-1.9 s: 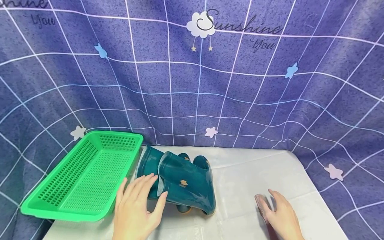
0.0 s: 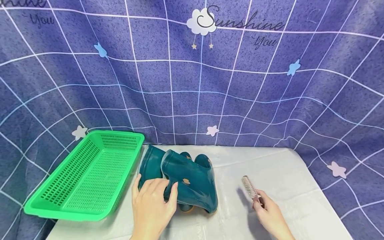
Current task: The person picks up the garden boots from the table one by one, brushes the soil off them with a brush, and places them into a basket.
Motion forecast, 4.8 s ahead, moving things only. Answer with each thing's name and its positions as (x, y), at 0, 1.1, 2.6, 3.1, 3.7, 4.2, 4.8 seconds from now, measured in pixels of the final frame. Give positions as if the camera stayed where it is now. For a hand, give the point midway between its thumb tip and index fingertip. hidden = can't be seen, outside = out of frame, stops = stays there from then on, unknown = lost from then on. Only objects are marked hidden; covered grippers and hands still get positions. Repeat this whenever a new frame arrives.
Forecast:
pink scrub brush with white bristles: (255, 196) (210, 188) (204, 187) (204, 184) (203, 184) (205, 187) (203, 187)
left hand: (169, 184) (175, 185) (172, 185) (178, 183) (173, 183) stops
right hand: (248, 196) (207, 185) (201, 185) (202, 184) (199, 183) (201, 186) (201, 187)

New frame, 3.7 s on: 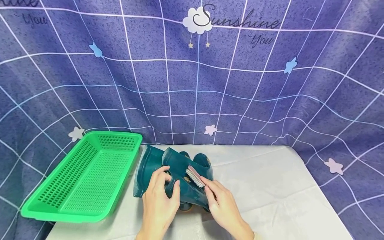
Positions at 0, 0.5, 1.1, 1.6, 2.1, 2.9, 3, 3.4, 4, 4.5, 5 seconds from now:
left hand: (171, 183) (171, 186) (172, 183) (166, 175) (169, 176) (172, 178) stops

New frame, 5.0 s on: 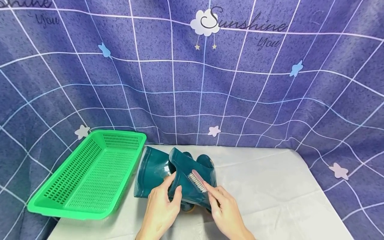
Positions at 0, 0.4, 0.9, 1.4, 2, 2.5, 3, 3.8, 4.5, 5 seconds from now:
pink scrub brush with white bristles: (205, 187) (206, 184) (210, 183) (210, 184) (210, 184) (211, 185) (212, 185) (208, 188) (208, 184) (214, 181)
right hand: (202, 187) (205, 186) (207, 186) (207, 185) (207, 185) (207, 186) (209, 186) (207, 189) (205, 186) (211, 183)

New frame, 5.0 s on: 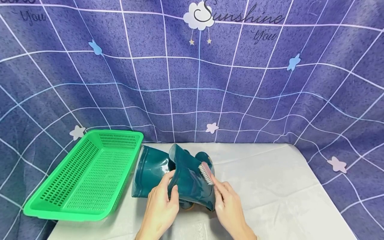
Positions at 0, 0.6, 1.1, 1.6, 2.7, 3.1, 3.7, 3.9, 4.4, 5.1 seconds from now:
teal rubber garden boot: (193, 178) (195, 179) (195, 179) (197, 181) (193, 184) (190, 185) stops
pink scrub brush with white bristles: (212, 179) (217, 177) (222, 174) (226, 170) (217, 159) (217, 166) (216, 167) (217, 167) (219, 166) (219, 164)
left hand: (174, 177) (175, 178) (176, 179) (178, 187) (168, 195) (163, 196) stops
right hand: (209, 181) (215, 177) (218, 176) (222, 170) (213, 157) (213, 166) stops

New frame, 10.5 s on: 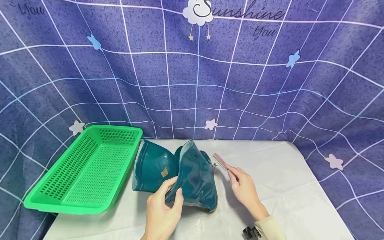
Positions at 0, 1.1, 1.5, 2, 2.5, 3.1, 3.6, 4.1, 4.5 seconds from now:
teal rubber garden boot: (196, 178) (212, 172) (224, 178) (234, 185) (224, 186) (225, 188) (229, 189) (229, 190) (221, 188)
pink scrub brush with white bristles: (226, 167) (251, 160) (272, 156) (274, 159) (262, 179) (253, 190) (251, 194) (260, 182) (251, 182)
left hand: (176, 184) (212, 167) (221, 166) (218, 162) (201, 159) (197, 167) (235, 159) (233, 160) (223, 164)
right hand: (223, 168) (249, 161) (271, 156) (272, 160) (259, 178) (244, 187) (244, 191) (257, 183) (249, 184)

